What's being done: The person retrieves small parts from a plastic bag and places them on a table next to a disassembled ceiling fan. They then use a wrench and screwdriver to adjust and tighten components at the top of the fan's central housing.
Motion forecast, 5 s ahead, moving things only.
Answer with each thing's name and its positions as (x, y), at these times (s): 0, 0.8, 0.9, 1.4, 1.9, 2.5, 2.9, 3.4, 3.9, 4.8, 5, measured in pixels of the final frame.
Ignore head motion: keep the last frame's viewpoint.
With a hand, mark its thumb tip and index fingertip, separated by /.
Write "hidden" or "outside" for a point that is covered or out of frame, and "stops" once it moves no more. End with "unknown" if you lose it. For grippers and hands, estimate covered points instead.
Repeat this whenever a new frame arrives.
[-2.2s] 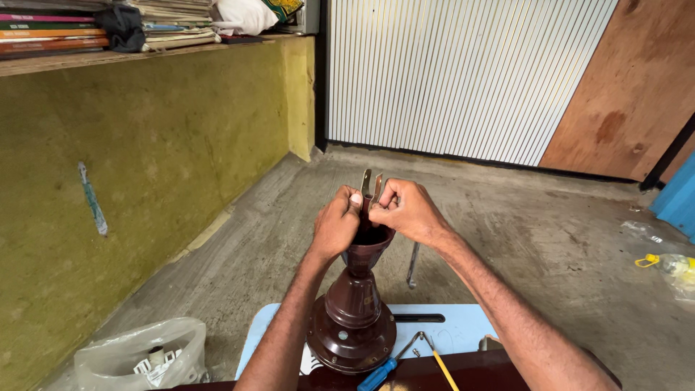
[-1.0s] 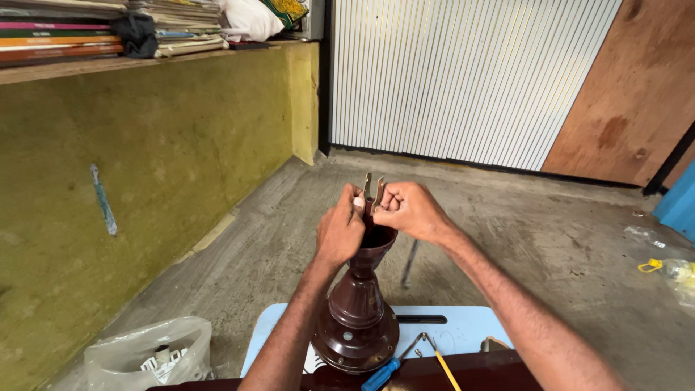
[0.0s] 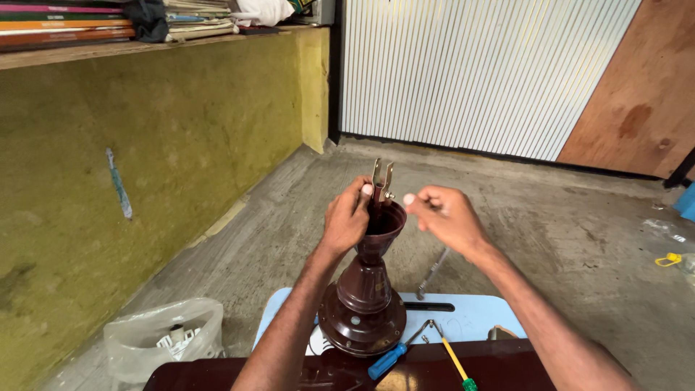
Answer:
maroon cone-shaped canopy cup: (379, 230) (382, 232) (381, 228) (373, 228) (364, 227) (378, 225) stops
silver ring wrench: (437, 266) (438, 361) (435, 362) (407, 367) stops
green-handled screwdriver with yellow shaft: (458, 365) (458, 365) (458, 365) (458, 365) (458, 365) (458, 365) (458, 365) (458, 365) (459, 373) (521, 361) (467, 345)
left hand: (371, 187)/(378, 182) (393, 197)/(369, 196) (391, 194)/(364, 193) (364, 286)/(341, 249) (377, 315)/(340, 261) (387, 310)/(345, 263) (386, 309)/(349, 266) (357, 247)/(351, 219) (374, 262)/(367, 231) (378, 261)/(374, 235) (377, 260)/(374, 233)
right hand: (409, 205)/(410, 213) (464, 301)/(460, 309) (457, 310)/(454, 319) (430, 341)/(435, 344) (435, 327)/(438, 314) (359, 262)/(383, 235) (373, 259)/(383, 235) (401, 353)/(410, 344) (457, 388)/(461, 354) (527, 386)/(528, 357) (476, 366)/(479, 342)

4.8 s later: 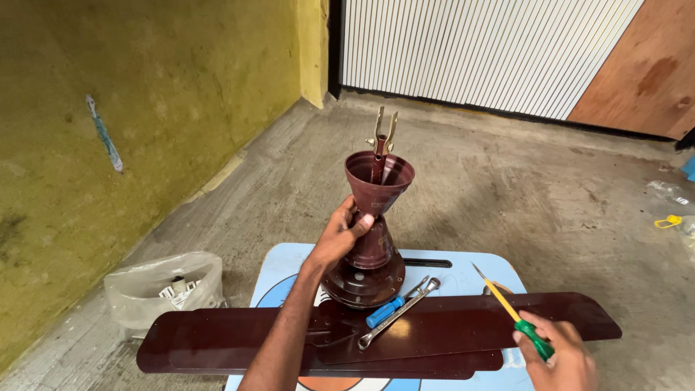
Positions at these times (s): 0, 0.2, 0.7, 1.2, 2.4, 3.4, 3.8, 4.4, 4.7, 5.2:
maroon cone-shaped canopy cup: (378, 184) (377, 182) (370, 184) (373, 183) (373, 183) (375, 151) (365, 143) (364, 129) (356, 127) (359, 125)
green-handled screwdriver with yellow shaft: (514, 314) (459, 294) (428, 274) (440, 273) (441, 273) (453, 225) (466, 215) (454, 219) (456, 212) (453, 200)
left hand: (373, 218)/(370, 192) (372, 217)/(370, 190) (369, 222)/(370, 195) (371, 223)/(374, 196) (371, 221)/(369, 193) (377, 186)/(376, 167) (376, 180)/(376, 165) (369, 171)/(367, 155) (369, 168)/(368, 153) (370, 169)/(367, 148)
right hand: (515, 338)/(518, 312) (467, 320)/(472, 297) (443, 294)/(448, 273) (447, 291)/(451, 273) (442, 288)/(443, 269) (452, 243)/(451, 232) (468, 250)/(469, 233) (466, 245)/(465, 223) (463, 238)/(467, 211) (467, 226)/(467, 198)

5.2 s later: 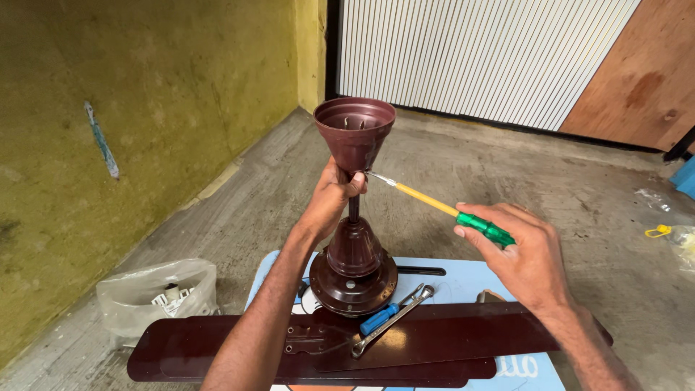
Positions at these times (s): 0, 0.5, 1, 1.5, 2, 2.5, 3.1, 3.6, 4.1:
maroon cone-shaped canopy cup: (354, 133) (357, 132) (359, 134) (357, 135) (368, 136) (369, 135) (371, 136) (368, 134) (364, 133)
left hand: (364, 176)/(362, 155) (367, 174)/(363, 154) (370, 176)/(369, 159) (367, 176)/(367, 159) (376, 176)/(377, 167) (377, 177)/(378, 165) (378, 178)/(381, 164) (376, 177)/(378, 163) (372, 176)/(376, 171)
right hand: (461, 235)/(461, 207) (465, 234)/(466, 205) (467, 234)/(467, 203) (455, 237)/(460, 213) (462, 245)/(467, 216) (471, 237)/(471, 213) (475, 236)/(472, 213) (467, 241)/(468, 218) (470, 219)/(458, 217)

